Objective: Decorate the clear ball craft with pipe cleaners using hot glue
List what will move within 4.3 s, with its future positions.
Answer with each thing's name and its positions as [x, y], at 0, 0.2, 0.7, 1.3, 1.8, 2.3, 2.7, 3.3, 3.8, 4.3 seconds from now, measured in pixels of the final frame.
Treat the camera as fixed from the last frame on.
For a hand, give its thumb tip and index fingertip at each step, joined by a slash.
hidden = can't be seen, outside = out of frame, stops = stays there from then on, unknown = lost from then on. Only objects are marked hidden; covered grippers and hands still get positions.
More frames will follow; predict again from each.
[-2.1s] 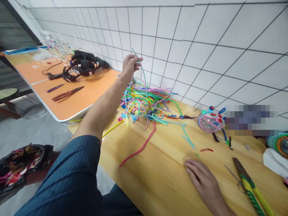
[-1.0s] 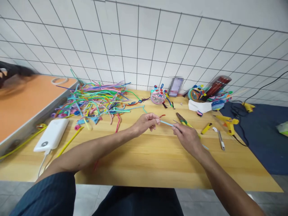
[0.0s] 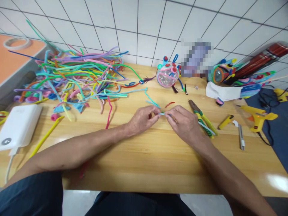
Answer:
light blue pipe cleaner: [173, 118] [175, 113] [172, 114] [166, 116] [165, 110] [166, 114] [163, 105] [153, 97] [154, 98] [161, 110]
left hand: [160, 115]/[160, 117] [158, 112]/[157, 115] [164, 112]/[159, 117] [165, 119]/[162, 119] [164, 117]/[159, 116] unknown
right hand: [167, 114]/[164, 116] [170, 113]/[166, 112] [173, 111]/[170, 114] [169, 113]/[166, 115] [170, 110]/[168, 111] [166, 110]/[167, 108] [176, 105]/[174, 106] [161, 118]/[162, 117] [159, 120]/[160, 119] [167, 113]/[162, 111]

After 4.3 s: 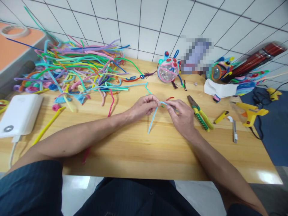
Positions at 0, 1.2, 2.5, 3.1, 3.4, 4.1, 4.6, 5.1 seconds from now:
light blue pipe cleaner: [161, 103] [161, 105] [162, 107] [163, 107] [162, 107] [160, 104] [159, 103] [163, 111]
left hand: [160, 105]/[158, 105] [165, 107]/[159, 108] [168, 109]/[159, 109] [165, 106]/[163, 107] [165, 106]/[162, 107] [166, 104]/[161, 107] [162, 103]/[155, 107] [171, 117]/[159, 115]
right hand: [167, 106]/[162, 104] [165, 108]/[160, 108] [164, 110]/[162, 108] [163, 110]/[163, 108] [163, 110]/[162, 108] [162, 110]/[162, 108] [166, 108]/[162, 106] [167, 105]/[165, 107]

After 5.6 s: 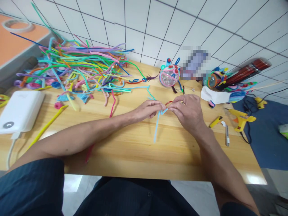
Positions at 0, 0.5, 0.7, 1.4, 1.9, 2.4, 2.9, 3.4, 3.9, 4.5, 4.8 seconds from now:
light blue pipe cleaner: [161, 112] [162, 112] [164, 115] [162, 108] [161, 105] [161, 106] [159, 106] [160, 106] [161, 113] [161, 116] [158, 115]
left hand: [166, 107]/[164, 112] [169, 110]/[164, 113] [169, 114]/[165, 116] [165, 107]/[163, 111] [164, 103]/[160, 107] [169, 107]/[163, 108] [169, 105]/[159, 110] [169, 106]/[160, 110] [171, 117]/[159, 118] [167, 121]/[160, 122] [167, 121]/[162, 121]
right hand: [169, 106]/[168, 108] [171, 106]/[169, 109] [170, 107]/[169, 110] [169, 107]/[167, 107] [167, 110]/[162, 108] [166, 110]/[164, 111] [165, 113]/[163, 112] [164, 115]/[164, 114] [169, 111]/[168, 113] [167, 114]/[165, 112] [169, 114]/[165, 113]

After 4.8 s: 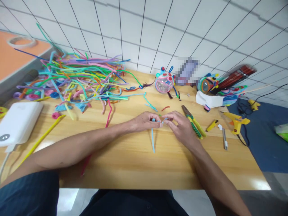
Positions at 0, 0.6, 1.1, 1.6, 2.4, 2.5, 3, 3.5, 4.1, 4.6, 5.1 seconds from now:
light blue pipe cleaner: [154, 122] [151, 115] [153, 118] [151, 115] [150, 118] [150, 119] [147, 116] [153, 116] [160, 115] stops
left hand: [163, 127]/[159, 128] [163, 115]/[156, 120] [163, 115]/[157, 116] [165, 113]/[158, 118] [162, 123]/[157, 125] [163, 123]/[158, 125] [161, 115]/[157, 119] [165, 119]/[160, 116] [166, 119]/[157, 118] [165, 114]/[158, 116] [167, 117]/[157, 117]
right hand: [165, 120]/[161, 119] [165, 118]/[162, 120] [163, 119]/[161, 119] [161, 120]/[160, 119] [162, 119]/[159, 118] [161, 119]/[160, 118] [161, 120]/[158, 119] [165, 116]/[163, 116] [164, 115]/[163, 115] [169, 113]/[168, 110] [161, 119]/[159, 117]

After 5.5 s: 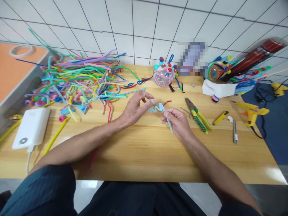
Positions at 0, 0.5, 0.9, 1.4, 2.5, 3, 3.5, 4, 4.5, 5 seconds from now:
light blue pipe cleaner: [161, 107] [155, 114] [153, 118] [151, 127] [154, 125] [155, 120] [156, 118] [155, 113] [155, 115] [154, 123]
left hand: [157, 101]/[152, 104] [159, 111]/[154, 115] [156, 115]/[151, 120] [152, 127]/[149, 128] [155, 126]/[154, 127] [158, 119]/[157, 120] [160, 118]/[157, 119] [158, 110]/[156, 112] [156, 113]/[156, 115] [156, 122]/[154, 124]
right hand: [162, 112]/[162, 114] [158, 117]/[159, 115] [159, 119]/[156, 122] [154, 127]/[156, 126] [158, 121]/[158, 120] [162, 116]/[160, 117] [161, 116]/[158, 117] [162, 115]/[159, 114] [162, 116]/[158, 116] [160, 118]/[158, 116]

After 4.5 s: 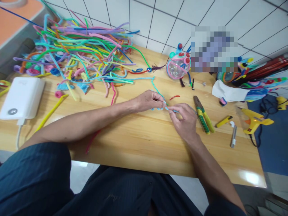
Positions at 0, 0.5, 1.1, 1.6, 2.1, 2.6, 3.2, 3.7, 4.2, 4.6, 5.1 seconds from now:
light blue pipe cleaner: [162, 108] [160, 116] [158, 113] [157, 110] [156, 113] [156, 111] [154, 111] [151, 118] [151, 116] [153, 113] [153, 114]
left hand: [165, 106]/[163, 108] [164, 115]/[159, 117] [164, 113]/[162, 114] [165, 105]/[165, 107] [168, 110]/[164, 113] [169, 105]/[167, 106] [166, 104]/[166, 106] [164, 118]/[161, 120] [167, 114]/[163, 116] [168, 107]/[166, 110] [168, 113]/[164, 114]
right hand: [170, 110]/[166, 109] [167, 111]/[166, 109] [171, 109]/[169, 108] [171, 108]/[167, 105] [173, 107]/[171, 108] [171, 108]/[168, 108] [170, 110]/[169, 109] [165, 113]/[165, 112] [169, 111]/[168, 113] [169, 110]/[168, 109] [170, 109]/[169, 108]

